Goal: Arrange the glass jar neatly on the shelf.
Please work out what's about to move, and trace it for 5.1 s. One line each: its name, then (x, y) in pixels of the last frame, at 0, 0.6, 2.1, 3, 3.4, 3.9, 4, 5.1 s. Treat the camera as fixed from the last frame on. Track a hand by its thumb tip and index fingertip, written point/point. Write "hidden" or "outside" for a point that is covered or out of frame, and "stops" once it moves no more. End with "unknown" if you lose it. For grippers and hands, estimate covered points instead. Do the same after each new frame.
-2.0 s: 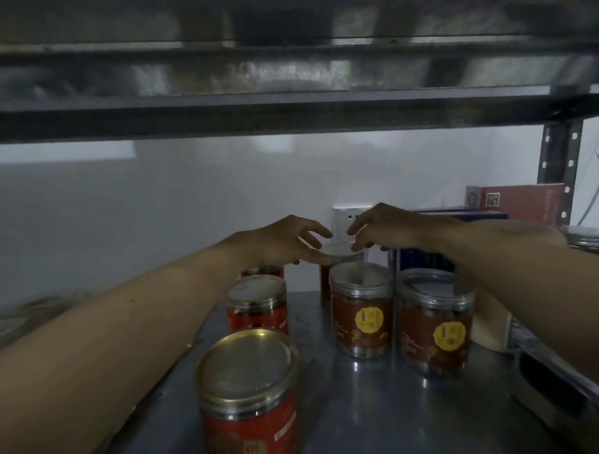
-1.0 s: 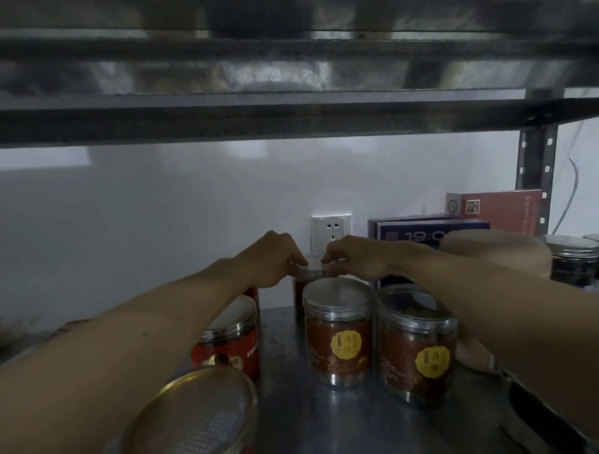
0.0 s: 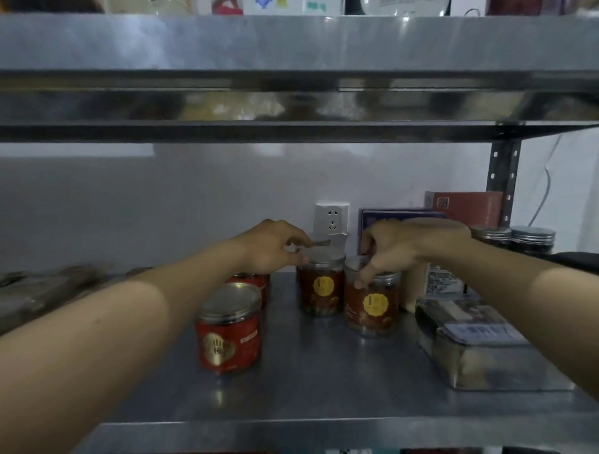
clear jar with brown and yellow label: (373, 297) (335, 332) stops
left hand: (311, 254)/(315, 240) (309, 303)/(321, 284) (304, 265)/(306, 240) (295, 252)/(297, 234) (210, 265)/(210, 247) (192, 297)/(211, 294) (194, 302)/(211, 295) (186, 326)/(175, 265)
right hand: (355, 283)/(361, 252) (309, 322)/(325, 267) (341, 263)/(339, 239) (320, 245)/(325, 228) (226, 245)/(249, 221) (219, 295)/(247, 281) (215, 299)/(244, 281) (191, 310)/(225, 259)

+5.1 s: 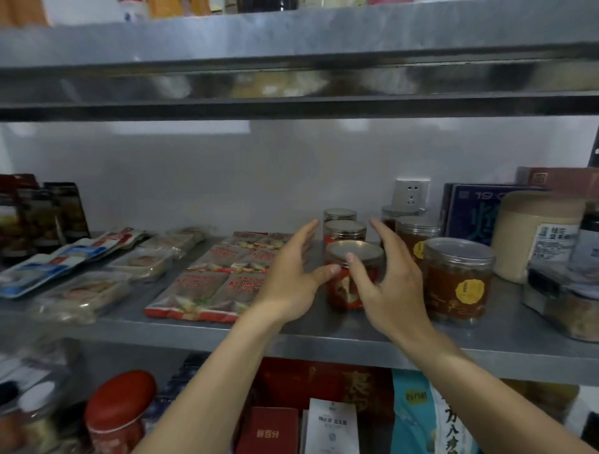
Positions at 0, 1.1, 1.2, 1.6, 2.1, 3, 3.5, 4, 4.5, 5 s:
left hand: (338, 267)/(321, 220) (216, 267)/(224, 248) (222, 265)/(227, 246) (227, 268)/(231, 252) (224, 269)/(229, 254) (98, 249)/(106, 238) (92, 274)/(103, 255) (87, 266)/(102, 245) outside/(16, 238) (5, 267)/(12, 250)
right hand: (348, 253)/(370, 214) (230, 260)/(255, 242) (229, 260)/(254, 244) (227, 264)/(246, 253) (221, 268)/(240, 256) (87, 249)/(133, 236) (85, 273)/(93, 262) (85, 266)/(99, 256) (4, 250)/(35, 243) (21, 262)/(52, 253)

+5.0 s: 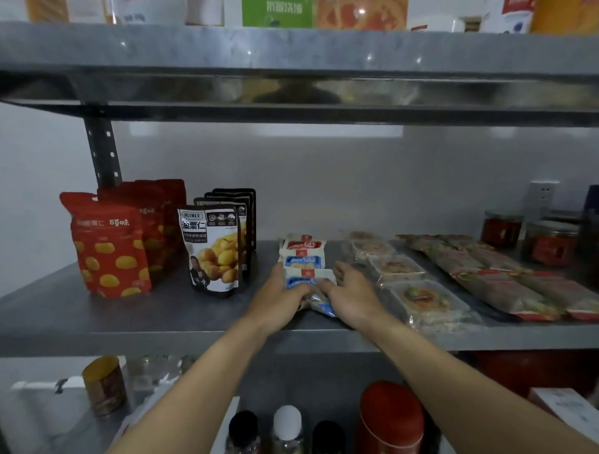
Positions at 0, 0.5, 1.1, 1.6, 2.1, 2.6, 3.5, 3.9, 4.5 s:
black and white chestnut pouch: (211, 250) (211, 250) (211, 250) (211, 250) (222, 250) (224, 249) (215, 247) stops
left hand: (316, 283)/(305, 264) (315, 285)/(307, 272) (240, 300)/(231, 276) (199, 308)/(175, 258) (209, 299)/(200, 230) (209, 293)/(204, 233) (121, 288)/(113, 238) (79, 298)/(67, 248) (111, 289)/(103, 236)
right hand: (321, 276)/(327, 265) (316, 279)/(320, 264) (250, 249)/(273, 224) (203, 280)/(233, 246) (195, 270)/(238, 231) (209, 276)/(236, 232) (140, 299)/(162, 232) (89, 296)/(124, 244) (97, 281)/(145, 235)

